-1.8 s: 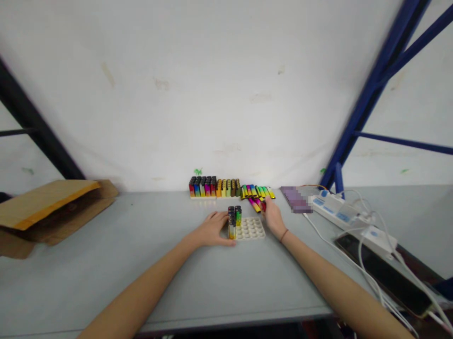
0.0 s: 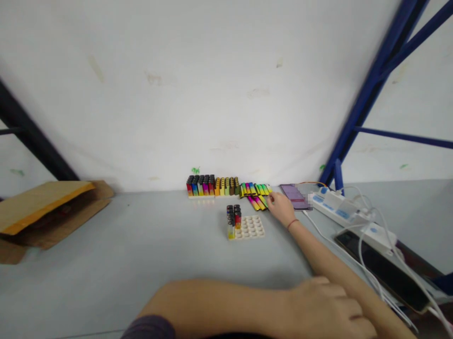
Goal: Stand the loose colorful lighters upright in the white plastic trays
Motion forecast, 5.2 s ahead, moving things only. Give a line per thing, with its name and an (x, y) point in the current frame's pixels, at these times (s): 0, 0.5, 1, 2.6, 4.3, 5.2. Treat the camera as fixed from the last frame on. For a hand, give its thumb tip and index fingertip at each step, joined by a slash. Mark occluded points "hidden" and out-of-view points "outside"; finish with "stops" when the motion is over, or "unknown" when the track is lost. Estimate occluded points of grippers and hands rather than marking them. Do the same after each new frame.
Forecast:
green and yellow lighter: (264, 202) (264, 201) (267, 198) hidden (270, 200) (238, 224)

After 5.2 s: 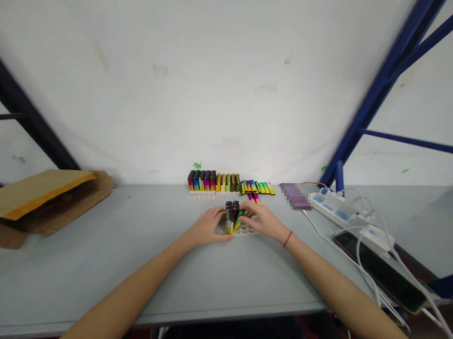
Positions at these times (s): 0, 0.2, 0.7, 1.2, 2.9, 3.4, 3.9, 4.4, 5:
magenta and yellow lighter: (256, 199) (256, 199) (256, 199) (265, 201) hidden hidden hidden (260, 203) (239, 218)
right hand: (240, 219)/(238, 212) (240, 219)/(238, 213) (262, 196)/(258, 195) (266, 204)/(263, 202) unknown

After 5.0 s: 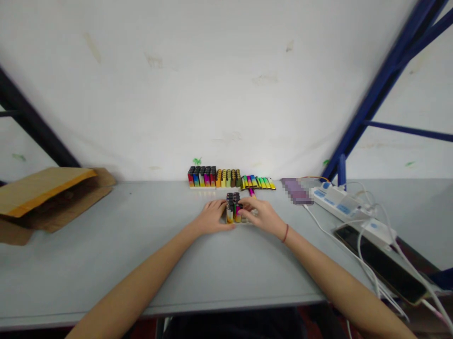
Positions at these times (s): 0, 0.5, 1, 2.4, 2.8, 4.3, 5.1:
magenta and yellow lighter: (251, 192) (251, 192) (259, 196) hidden (269, 197) (270, 198) (246, 201)
right hand: (239, 212)/(236, 206) (248, 202)/(244, 201) (262, 198)/(262, 199) unknown

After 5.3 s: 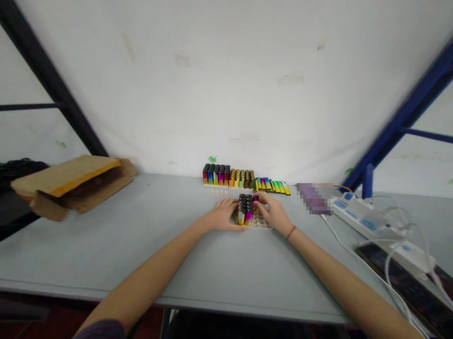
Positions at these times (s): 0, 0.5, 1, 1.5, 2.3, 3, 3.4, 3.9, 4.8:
silver and yellow lighter: (287, 188) (287, 188) (286, 191) (288, 196) (270, 201) (275, 205) (276, 205) (275, 204) (259, 205)
left hand: (244, 231)/(242, 205) (231, 234)/(234, 201) (233, 233)/(235, 201) (232, 230)/(234, 200) (237, 231)/(240, 198) (237, 231)/(238, 201) stops
right hand: (256, 203)/(253, 196) (280, 192)/(279, 188) (287, 198)/(283, 194) (288, 198)/(284, 195) (267, 194)/(267, 202) (277, 193)/(275, 206) (278, 193)/(277, 206) (278, 192)/(275, 205) (262, 200)/(259, 200)

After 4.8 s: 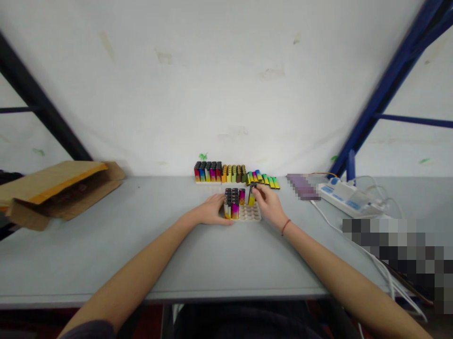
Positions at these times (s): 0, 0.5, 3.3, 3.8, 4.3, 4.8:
silver and yellow lighter: (251, 196) (243, 202) (242, 201) (242, 201) (242, 201) hidden
green and yellow lighter: (276, 183) (276, 183) hidden (271, 193) (267, 189) (244, 203)
right hand: (253, 191)/(251, 192) (244, 201)/(242, 196) unknown

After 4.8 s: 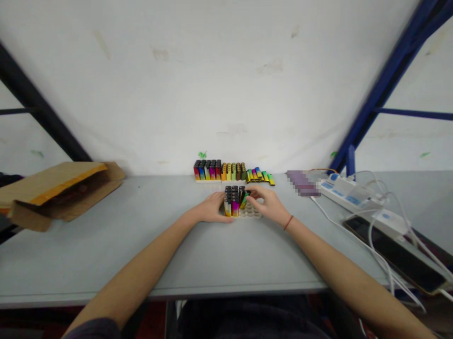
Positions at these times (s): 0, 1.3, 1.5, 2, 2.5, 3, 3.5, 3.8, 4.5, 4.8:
green and yellow lighter: (271, 179) (273, 185) (269, 187) (275, 190) (275, 190) (275, 189) (275, 190) (272, 190) (244, 204) (243, 204)
right hand: (248, 198)/(244, 192) (273, 189)/(270, 185) (260, 183)/(262, 193) (277, 179)/(273, 191) (277, 180)/(273, 191) (277, 182)/(275, 191) (278, 180)/(275, 191) (274, 179)/(269, 190) (247, 199)/(244, 197) (251, 196)/(246, 192)

